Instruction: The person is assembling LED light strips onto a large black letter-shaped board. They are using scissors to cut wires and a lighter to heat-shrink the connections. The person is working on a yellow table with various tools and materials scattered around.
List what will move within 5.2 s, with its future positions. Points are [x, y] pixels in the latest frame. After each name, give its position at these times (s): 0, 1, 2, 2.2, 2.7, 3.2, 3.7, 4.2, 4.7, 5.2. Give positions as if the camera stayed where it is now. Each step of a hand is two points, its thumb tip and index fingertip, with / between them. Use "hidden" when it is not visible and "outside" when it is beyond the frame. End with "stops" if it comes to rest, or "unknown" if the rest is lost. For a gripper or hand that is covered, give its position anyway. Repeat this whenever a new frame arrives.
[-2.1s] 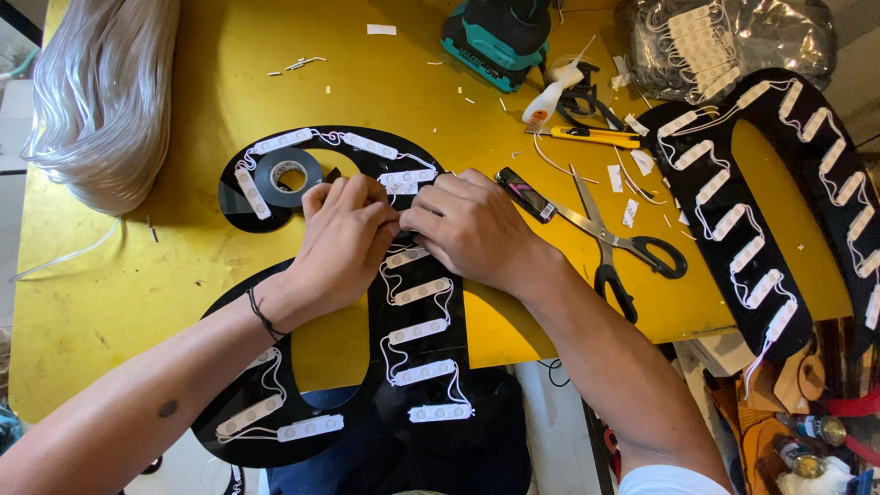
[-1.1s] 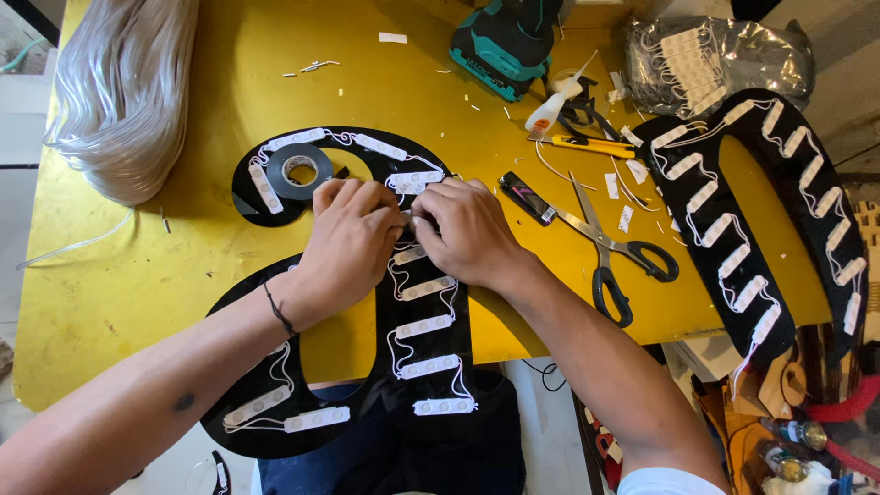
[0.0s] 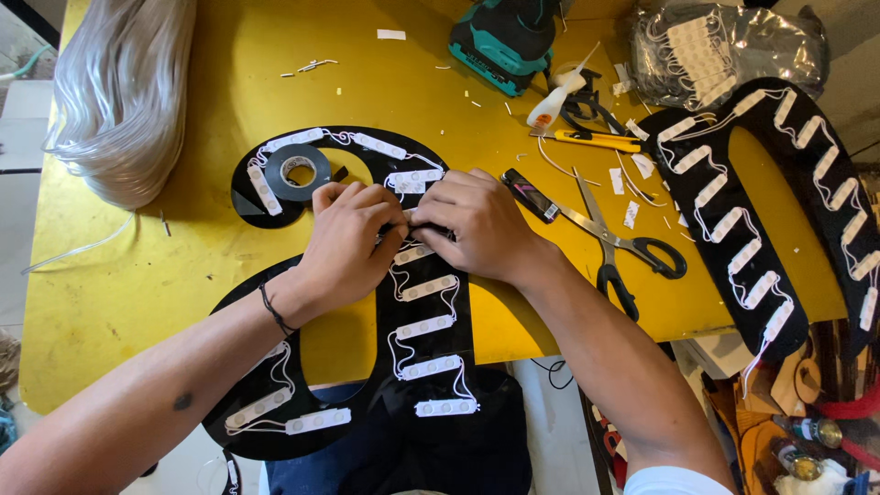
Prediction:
black electrical tape roll: [297, 172] [297, 172] [353, 366] outside outside outside outside outside outside outside
black-handled scissors: [608, 239] [608, 239] [608, 239] [608, 239] [608, 239] [608, 239] [608, 239] [625, 252] [727, 461] outside
left hand: [404, 232]/[399, 235] [411, 231]/[405, 234] [363, 409]/[358, 381] outside outside outside outside outside outside outside
right hand: [417, 226]/[415, 224] [419, 233]/[428, 236] [525, 419]/[515, 365] outside outside outside [647, 334]/[660, 301] [640, 316]/[646, 280] outside/[671, 451] outside

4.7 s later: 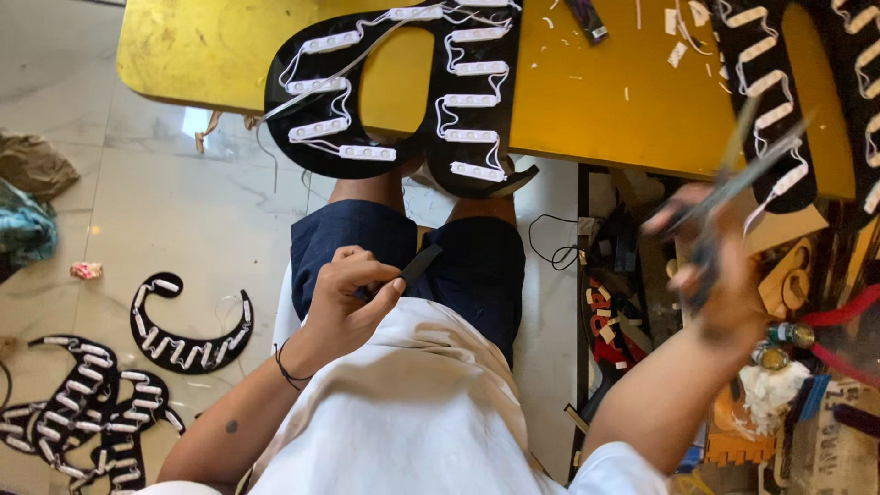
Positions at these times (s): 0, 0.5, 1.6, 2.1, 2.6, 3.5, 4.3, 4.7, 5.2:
black electrical tape roll: [371, 286] [380, 294] [359, 265] [375, 33] outside outside stops
black-handled scissors: [718, 199] [434, 316] [448, 305] [519, 262] [536, 187] [569, 76] [671, 17] stops
short piece of black tape: [421, 264] [424, 271] hidden [498, 244] [533, 157] outside outside outside outside
left hand: [399, 280]/[398, 294] [403, 287]/[408, 295] [384, 271]/[387, 271] unknown
right hand: [667, 269]/[669, 199] [432, 386]/[425, 301] [441, 355]/[439, 289] [507, 314]/[516, 240] [530, 235]/[548, 162] [590, 129]/[606, 72] outside outside [495, 3]/outside

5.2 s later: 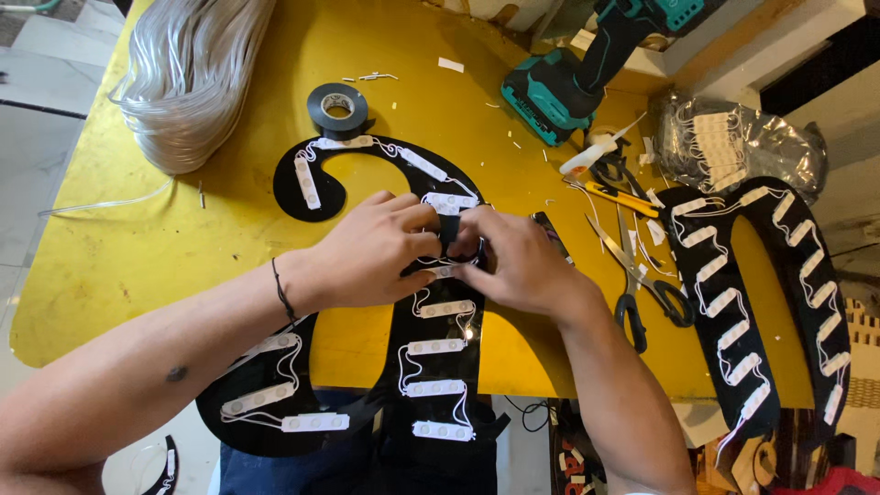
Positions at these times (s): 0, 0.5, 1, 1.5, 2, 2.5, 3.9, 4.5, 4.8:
short piece of black tape: [450, 230] [455, 206] [453, 198] [462, 223] [442, 225] [441, 227] [438, 231] [444, 230] [453, 226]
left hand: [429, 273]/[426, 255] [427, 264]/[419, 256] [429, 257]/[425, 250] stops
right hand: [459, 266]/[457, 241] [452, 254]/[462, 222] [455, 252]/[460, 210] [457, 248]/[462, 236] [444, 250]/[447, 237] [446, 247]/[446, 235] [438, 244]/[445, 243] [437, 244]/[452, 247] [451, 233]/[458, 242]

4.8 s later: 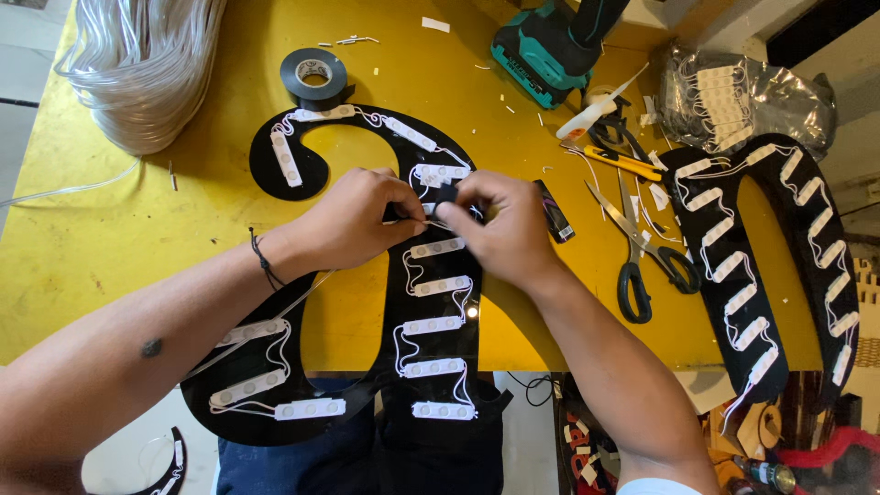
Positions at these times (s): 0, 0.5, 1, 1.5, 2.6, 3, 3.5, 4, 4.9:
short piece of black tape: [445, 197] [435, 204] [433, 205] [431, 200] [427, 210] [424, 211] [425, 218] stops
right hand: [444, 204]/[452, 213] [435, 220]/[439, 220] [433, 223]/[438, 219] [433, 221]/[438, 217] [439, 219]/[422, 181] [436, 218]/[425, 207] [433, 223]/[437, 226] [434, 235]/[432, 228] [434, 230]/[427, 232]

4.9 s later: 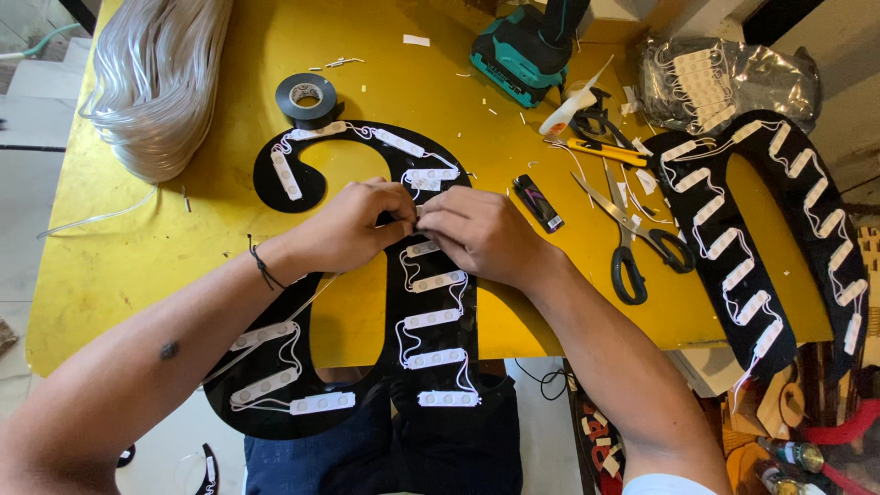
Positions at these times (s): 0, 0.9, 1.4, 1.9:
right hand: [424, 227]/[417, 229] [430, 215]/[434, 209] [430, 220]/[432, 217] [423, 217]/[438, 225]

